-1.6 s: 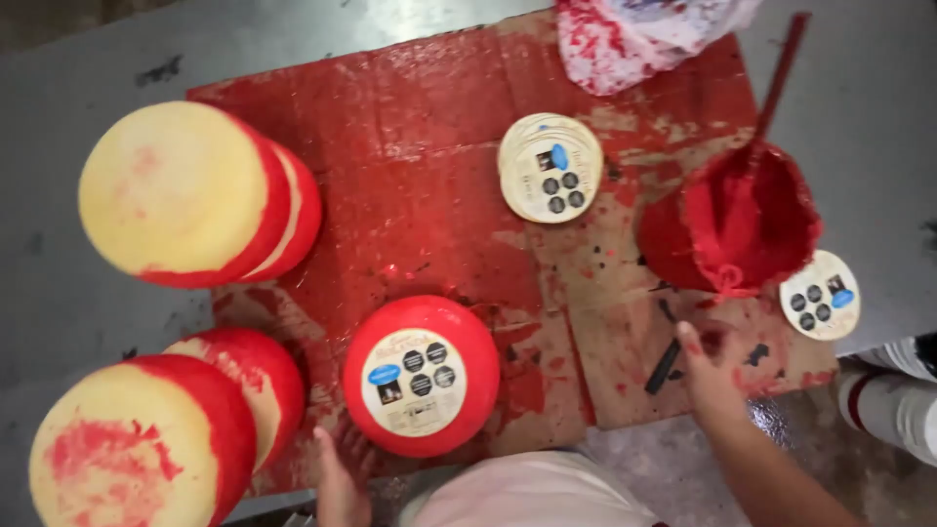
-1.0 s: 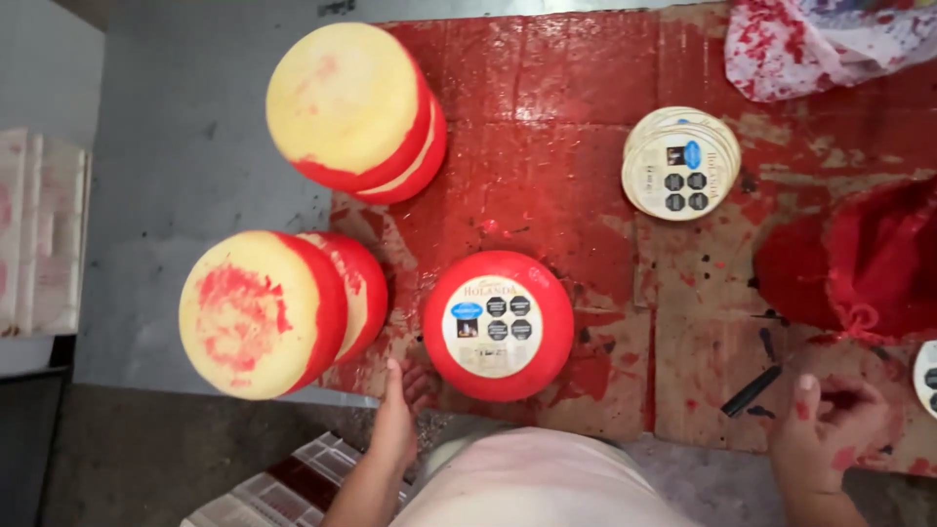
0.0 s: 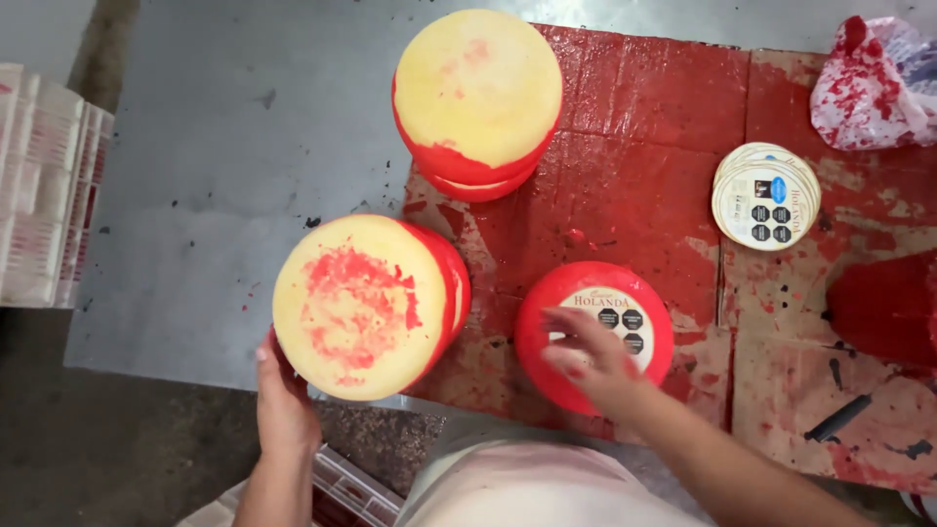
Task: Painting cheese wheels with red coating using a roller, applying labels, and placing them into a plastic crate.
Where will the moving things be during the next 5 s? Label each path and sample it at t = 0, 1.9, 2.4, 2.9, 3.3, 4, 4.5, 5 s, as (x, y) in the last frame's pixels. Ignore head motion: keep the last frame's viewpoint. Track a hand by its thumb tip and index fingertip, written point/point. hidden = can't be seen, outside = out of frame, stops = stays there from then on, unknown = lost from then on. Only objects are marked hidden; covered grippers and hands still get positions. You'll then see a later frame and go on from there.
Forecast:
small red paint roller with black handle: (840, 417) outside outside outside outside outside (488, 245) (429, 239)
unlabelled cheese wheel with red coating: (363, 307) (379, 259) (380, 270) (380, 281) (380, 291) (367, 305) (378, 314) (382, 309)
right hand: (553, 348)/(548, 311) outside outside outside outside outside (571, 301)/(546, 284) (505, 277)/(481, 254)

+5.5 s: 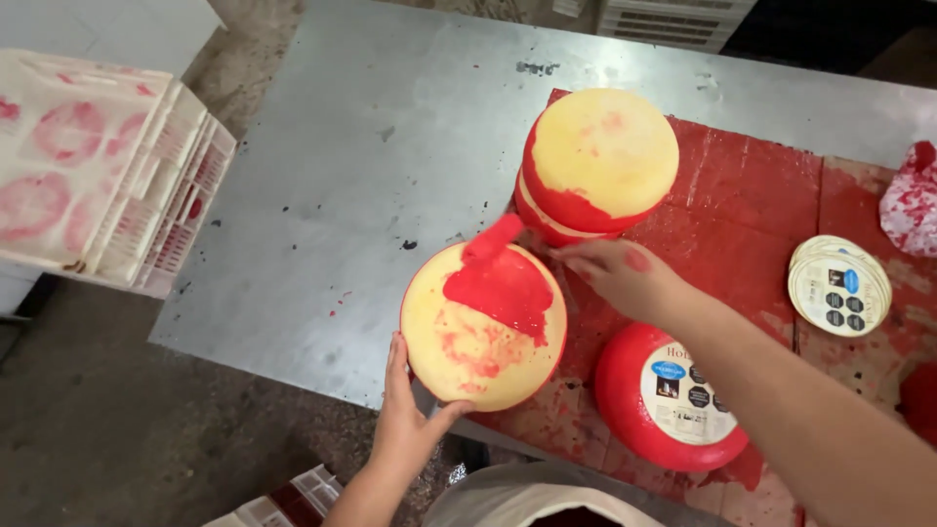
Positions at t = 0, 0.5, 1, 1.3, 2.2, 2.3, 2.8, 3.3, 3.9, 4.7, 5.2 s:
small red paint roller with black handle: (501, 237) (515, 234) (644, 305) (717, 308) (720, 327) (711, 324) (740, 356) (763, 460) outside (669, 322) (573, 304)
unlabelled cheese wheel with red coating: (483, 325) (479, 326) (469, 326) (463, 324) (449, 320) (450, 320) (450, 318) (453, 319) (439, 317) (482, 322) (482, 322)
left hand: (469, 405)/(394, 338) (467, 410)/(393, 341) (457, 410)/(395, 337) (449, 413)/(393, 339) (433, 412)/(385, 338) (435, 408)/(384, 339) (432, 408)/(384, 338) (441, 399)/(390, 338) (426, 398)/(391, 343) (464, 401)/(398, 339) (422, 359)/(446, 368)
right hand: (577, 265)/(557, 258) (582, 272)/(563, 265) (717, 356)/(693, 349) (793, 350)/(766, 343) (799, 365)/(771, 362) (784, 354)/(758, 358) (827, 397)/(794, 399) outside/(826, 518) outside (725, 405)/(714, 378) (616, 379)/(604, 359)

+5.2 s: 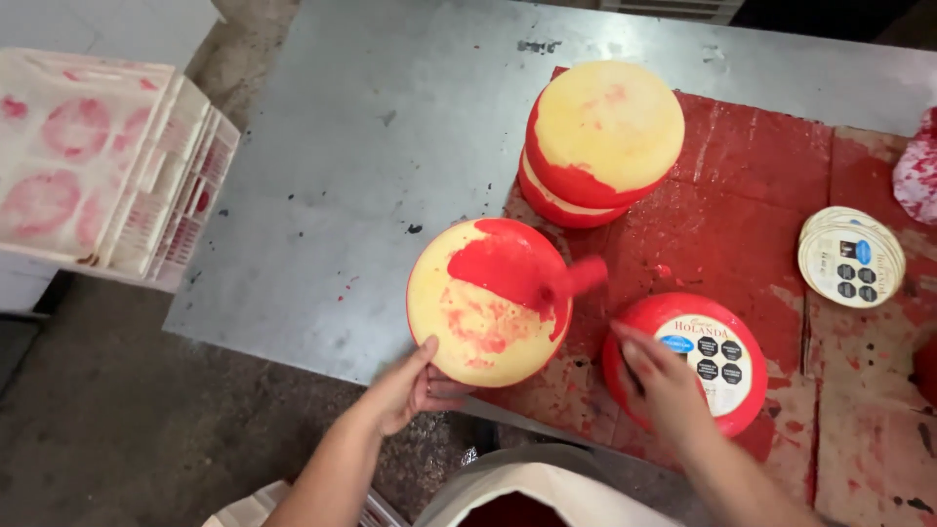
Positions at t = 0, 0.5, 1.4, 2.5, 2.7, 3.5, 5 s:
small red paint roller with black handle: (580, 280) (597, 258) (491, 245) (576, 240) (600, 254) (605, 329) (601, 336)
unlabelled cheese wheel with red coating: (489, 302) (513, 299) (505, 299) (512, 299) stops
left hand: (431, 339)/(455, 348) (510, 366)/(538, 366) (464, 359)/(440, 329) (469, 345)/(436, 312) (467, 346)/(435, 312) (463, 346)/(435, 312) (456, 424)/(435, 393)
right hand: (624, 352)/(612, 333) (639, 327)/(623, 308) (570, 287)/(531, 257) (643, 294)/(624, 273) (660, 327)/(634, 308) (649, 394)/(629, 375) (691, 379)/(677, 363)

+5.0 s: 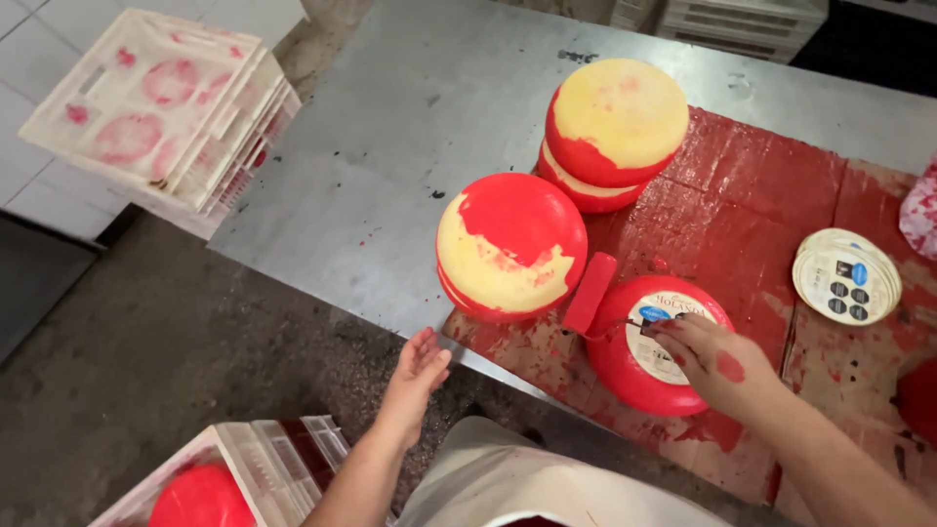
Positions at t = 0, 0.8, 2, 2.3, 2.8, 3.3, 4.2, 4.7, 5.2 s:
small red paint roller with black handle: (589, 297) (581, 270) (563, 313) (495, 322) (559, 321) (533, 336) (450, 238) (490, 322) (490, 183)
left hand: (443, 354)/(430, 331) (425, 360)/(421, 344) (429, 368)/(426, 354) (443, 371)/(440, 355) (444, 385)/(441, 371) (422, 387)/(420, 374) (418, 367)/(420, 359) (387, 350)/(394, 347) (376, 335)/(386, 333)
right hand: (665, 342)/(655, 331) (633, 289)/(646, 267) (613, 336)/(643, 335) (550, 339)/(581, 343) (609, 342)/(642, 341) (562, 381)/(570, 388) (453, 292)/(450, 322) (493, 369)/(486, 397) (507, 262)/(510, 245)

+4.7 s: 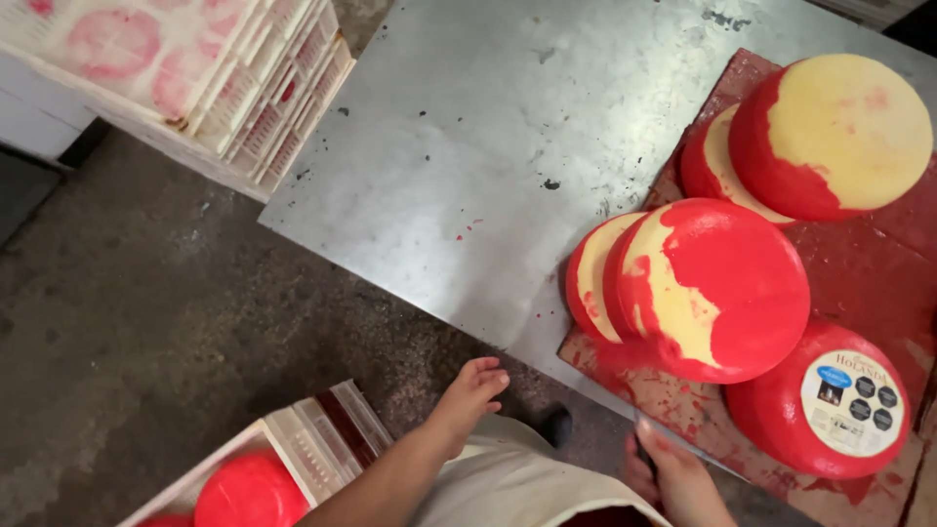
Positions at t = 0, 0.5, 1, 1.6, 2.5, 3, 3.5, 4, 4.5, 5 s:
small red paint roller with black handle: (632, 359) (712, 223) (665, 207) (693, 232) (642, 243) (630, 229) (611, 257) (672, 263) (672, 321) (712, 373)
left hand: (503, 376)/(499, 365) (495, 361)/(494, 351) (489, 357)/(489, 346) (493, 353)/(492, 342) (501, 360)/(500, 348) (506, 354)/(504, 343) (498, 360)/(496, 349) (509, 361)/(505, 353) (518, 361)/(515, 351) (515, 356)/(512, 344)
right hand: (640, 417)/(632, 447) (747, 339)/(731, 306) (743, 267)/(729, 248) (780, 253)/(751, 236) (734, 295)/(687, 250) (734, 277)/(694, 255) (717, 314)/(666, 266) (743, 371)/(720, 295) (741, 449)/(715, 370) (790, 482)/(791, 434)

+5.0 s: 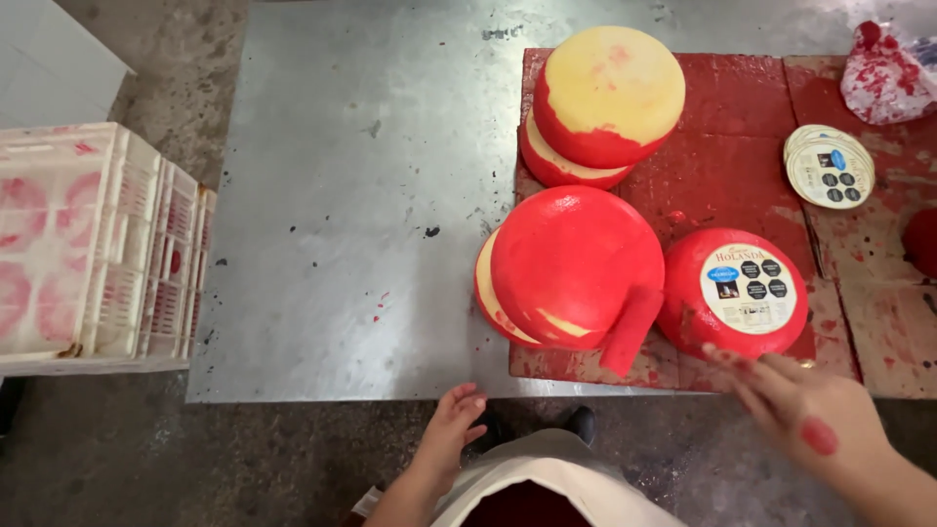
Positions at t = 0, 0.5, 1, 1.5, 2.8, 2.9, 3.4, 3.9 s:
small red paint roller with black handle: (634, 329) (578, 200) (655, 323) (585, 298) (567, 328) (611, 340) (579, 272) (627, 292)
right hand: (737, 389)/(715, 349) (647, 272)/(627, 233) (735, 388)/(719, 386) (642, 348)/(631, 378) (630, 373)/(627, 369) (673, 386)/(667, 387) (640, 314)/(632, 336) (686, 309)/(699, 333)

